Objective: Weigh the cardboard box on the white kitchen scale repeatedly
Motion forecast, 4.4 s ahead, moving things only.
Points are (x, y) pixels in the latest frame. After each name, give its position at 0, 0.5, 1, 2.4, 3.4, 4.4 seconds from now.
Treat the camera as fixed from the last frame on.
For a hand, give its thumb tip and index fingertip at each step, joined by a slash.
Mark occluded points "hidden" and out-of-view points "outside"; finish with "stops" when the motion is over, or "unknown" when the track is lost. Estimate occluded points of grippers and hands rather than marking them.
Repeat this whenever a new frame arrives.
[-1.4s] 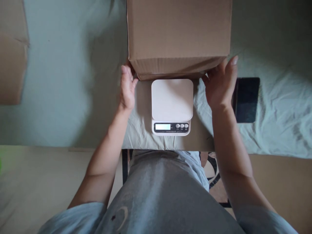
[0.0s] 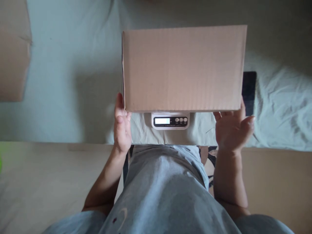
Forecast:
brown cardboard box: (183, 70) (183, 70) (183, 68) (177, 32) (185, 23) (184, 67)
left hand: (119, 118)/(121, 94) (118, 118)/(122, 95) (120, 120)/(124, 95) (116, 67)/(120, 49) unknown
right hand: (255, 116)/(238, 92) (254, 116)/(236, 94) (248, 117)/(224, 97) (233, 52)/(219, 42) (261, 32)/(220, 33) (254, 113)/(232, 88)

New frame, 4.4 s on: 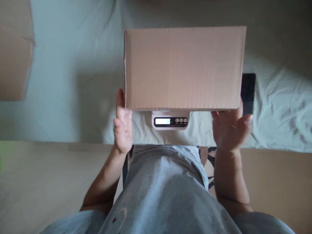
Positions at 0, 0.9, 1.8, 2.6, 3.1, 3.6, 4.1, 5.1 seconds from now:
brown cardboard box: (184, 69) (184, 69) (179, 16) (177, 23) (195, 8) (187, 71) (184, 72) (184, 70)
left hand: (112, 119)/(127, 90) (98, 120)/(117, 88) (124, 47)/(127, 34) (108, 52)/(115, 42) (114, 53)/(134, 40) (128, 124)/(138, 96) (120, 121)/(128, 91) (102, 125)/(122, 90)
right hand: (253, 114)/(231, 90) (254, 114)/(232, 91) (237, 36)/(213, 32) (248, 45)/(225, 42) (284, 31)/(236, 30) (255, 116)/(227, 94) (259, 112)/(232, 89) (261, 114)/(229, 94)

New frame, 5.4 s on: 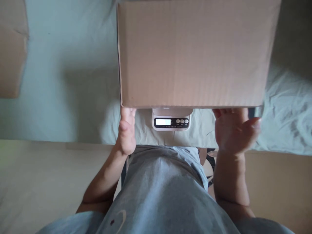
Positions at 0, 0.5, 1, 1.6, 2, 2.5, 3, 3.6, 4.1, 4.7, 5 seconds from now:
brown cardboard box: (196, 55) (192, 22) (185, 29) (184, 27) (190, 14) (195, 60) (189, 73) (188, 72) (189, 71) (202, 23) (186, 25)
right hand: (260, 116)/(231, 96) (253, 42)/(228, 40) (235, 51)/(213, 44) (253, 55)/(228, 44) (267, 34)/(230, 33) (268, 125)/(237, 98) (256, 129)/(228, 103) (273, 125)/(246, 95) (264, 125)/(235, 104) (311, 43)/(255, 33) (254, 46)/(225, 49)

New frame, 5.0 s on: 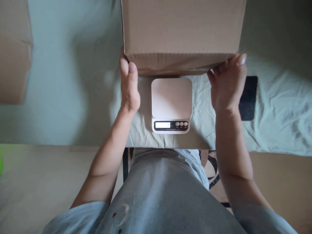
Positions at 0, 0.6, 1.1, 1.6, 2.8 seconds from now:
brown cardboard box: (182, 31) (179, 37) (179, 37) (192, 30) (185, 72)
left hand: (127, 68)/(127, 46) (121, 72)/(115, 55) (106, 65)/(109, 57) (123, 67)/(133, 47) (110, 123)/(116, 97)
right hand: (248, 51)/(221, 53) (247, 59)/(221, 53) (249, 60)/(226, 53) (271, 47)/(233, 47) (260, 118)/(244, 95)

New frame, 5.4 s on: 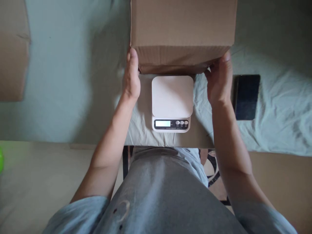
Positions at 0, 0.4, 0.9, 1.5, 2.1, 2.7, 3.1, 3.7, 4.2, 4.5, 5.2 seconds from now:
brown cardboard box: (182, 29) (194, 44) (190, 72) (188, 71) (188, 71) (201, 44) (186, 31) (184, 32) (183, 32) (196, 28) (187, 71)
right hand: (228, 54)/(215, 43) (252, 104)/(239, 79) (234, 135)/(224, 107) (252, 129)/(249, 94) (252, 129)/(240, 100) (283, 91)/(260, 63) (231, 58)/(217, 53) (242, 58)/(226, 47) (240, 48)/(222, 35) unknown

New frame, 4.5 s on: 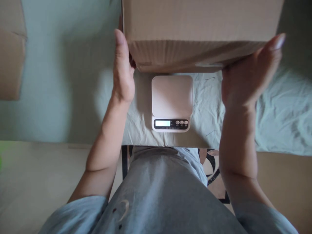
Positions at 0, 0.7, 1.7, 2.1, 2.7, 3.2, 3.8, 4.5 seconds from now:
brown cardboard box: (197, 27) (188, 71) (185, 78) (196, 51) (184, 13) (179, 31) (180, 28) (190, 63)
left hand: (113, 30)/(138, 16) (119, 110)/(133, 88) (107, 115)/(118, 89) (119, 114)/(134, 86) (120, 57)/(134, 42) (122, 64)/(126, 48) (125, 55)/(137, 43) (119, 114)/(124, 79)

